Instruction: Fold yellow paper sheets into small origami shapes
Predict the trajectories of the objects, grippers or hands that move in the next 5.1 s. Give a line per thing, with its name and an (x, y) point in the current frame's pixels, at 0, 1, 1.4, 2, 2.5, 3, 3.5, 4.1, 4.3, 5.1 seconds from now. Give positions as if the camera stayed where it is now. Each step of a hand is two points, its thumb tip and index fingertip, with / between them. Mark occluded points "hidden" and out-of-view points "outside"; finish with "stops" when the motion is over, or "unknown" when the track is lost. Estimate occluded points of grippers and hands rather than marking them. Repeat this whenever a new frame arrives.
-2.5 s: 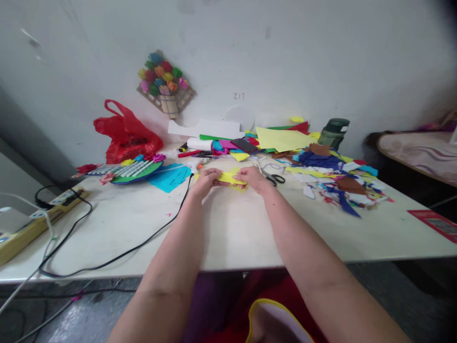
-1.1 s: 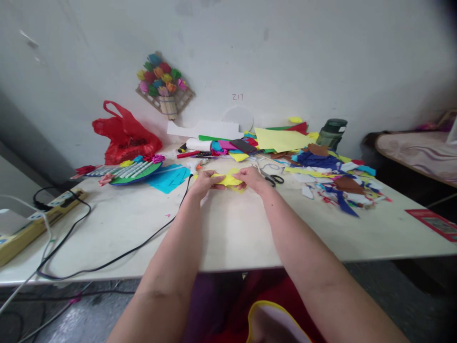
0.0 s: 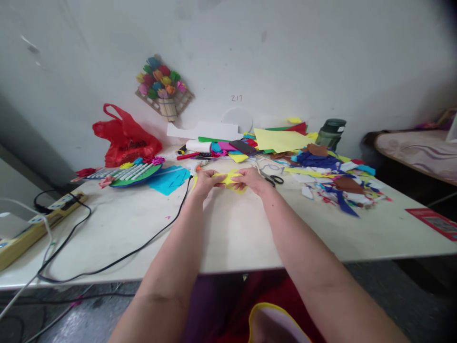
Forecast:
right hand: (229, 178)/(232, 178) (230, 179)/(234, 179) (229, 179)/(232, 178) (231, 176)/(229, 173) (233, 177)/(230, 173) (234, 176)/(231, 173) (235, 170)/(234, 175) (231, 180)/(231, 176) stops

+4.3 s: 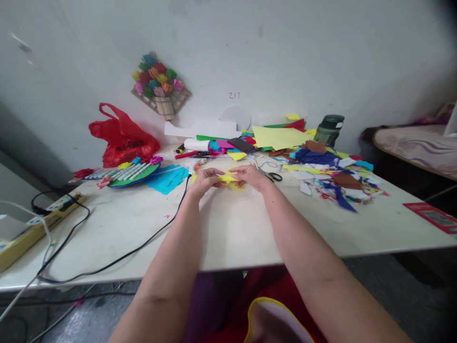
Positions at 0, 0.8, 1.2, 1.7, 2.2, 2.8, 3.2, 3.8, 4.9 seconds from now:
left hand: (222, 179)/(224, 175) (217, 175)/(218, 171) (222, 167)/(223, 174) (224, 166)/(225, 171) (209, 165)/(215, 163) (213, 166)/(215, 168) (214, 167)/(214, 168) (212, 162)/(214, 170) (221, 166)/(215, 175)
right hand: (230, 176)/(229, 175) (228, 178)/(237, 182) (229, 171)/(233, 176) (225, 171)/(226, 178) (227, 170)/(231, 176) (227, 172)/(232, 177) (227, 173)/(232, 177) (227, 173)/(231, 179) (224, 176)/(227, 182)

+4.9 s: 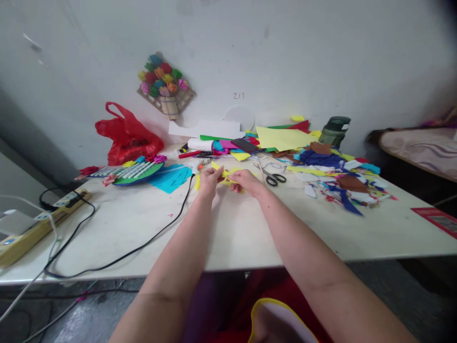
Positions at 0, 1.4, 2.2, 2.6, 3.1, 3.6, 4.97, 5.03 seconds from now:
pleated yellow paper strip: (224, 174) (226, 173) (222, 162) (202, 161) (221, 174) (222, 175) (223, 187) (223, 187)
square yellow paper sheet: (235, 172) (235, 172) (235, 172) (235, 172) (232, 176) (239, 175) (232, 163) (232, 163)
left hand: (225, 167)/(219, 175) (229, 166)/(222, 176) (227, 163)/(224, 171) (206, 159)/(205, 166) (221, 178)/(219, 182) (220, 179)/(220, 185) unknown
right hand: (227, 176)/(230, 182) (224, 176)/(226, 182) (227, 169)/(228, 175) (243, 163)/(240, 167) (233, 184)/(233, 183) (244, 176)/(242, 176) (247, 164)/(247, 161) (247, 164)/(246, 162)

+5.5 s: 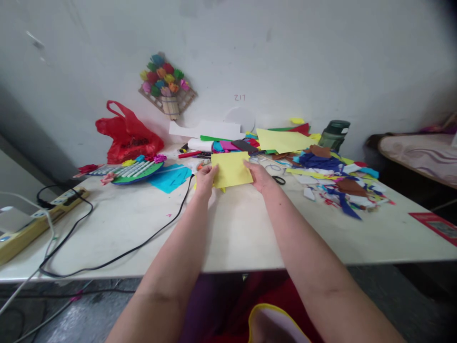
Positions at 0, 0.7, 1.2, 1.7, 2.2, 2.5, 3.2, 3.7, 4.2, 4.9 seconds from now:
square yellow paper sheet: (231, 169) (229, 183) (231, 188) stops
left hand: (218, 166)/(215, 173) (215, 164)/(218, 172) (227, 181)/(225, 181) (226, 179)/(225, 182) (228, 183)/(226, 185) (226, 181)/(227, 181) (222, 176)/(226, 174) (221, 174)/(227, 176) (221, 179)/(227, 174) (226, 178)/(224, 180)
right hand: (242, 161)/(238, 165) (236, 178)/(237, 176) (236, 180)/(236, 180) (235, 179)/(237, 179) (236, 180)/(235, 179) (237, 178)/(234, 175) (240, 178)/(235, 174) (240, 179)/(233, 177) (235, 179)/(233, 177) (233, 179)/(230, 173)

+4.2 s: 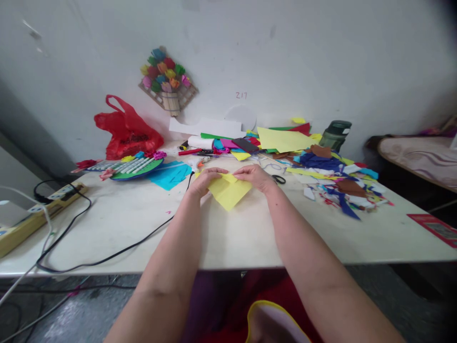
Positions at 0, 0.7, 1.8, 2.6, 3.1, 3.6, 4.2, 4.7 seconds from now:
left hand: (222, 177)/(227, 172) (226, 176)/(224, 178) (223, 177)/(229, 175) (230, 174)/(225, 179) (232, 181)/(229, 184) (229, 178)/(218, 182) (231, 177)/(221, 181) (232, 181)/(224, 186)
right hand: (235, 178)/(233, 175) (233, 177)/(230, 171) (232, 177)/(239, 182) (233, 180)/(237, 183) (234, 183)/(236, 185) (234, 182)/(237, 184) (237, 172)/(238, 179) (236, 175)/(239, 177)

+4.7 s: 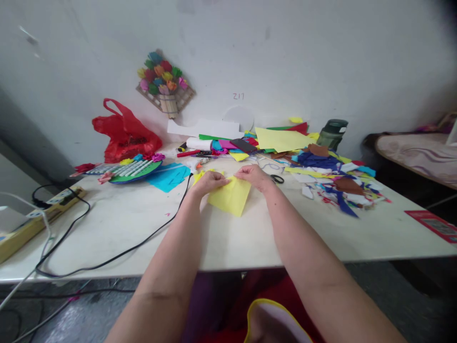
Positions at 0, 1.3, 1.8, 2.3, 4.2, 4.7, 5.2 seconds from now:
square yellow paper sheet: (231, 194) (234, 182) (232, 187) (231, 183) (230, 188) stops
left hand: (231, 182)/(222, 187) (225, 169)/(218, 181) (226, 169)/(220, 177) (223, 170)/(219, 177) stops
right hand: (234, 175)/(237, 178) (232, 178)/(232, 174) (227, 184)/(229, 180) unknown

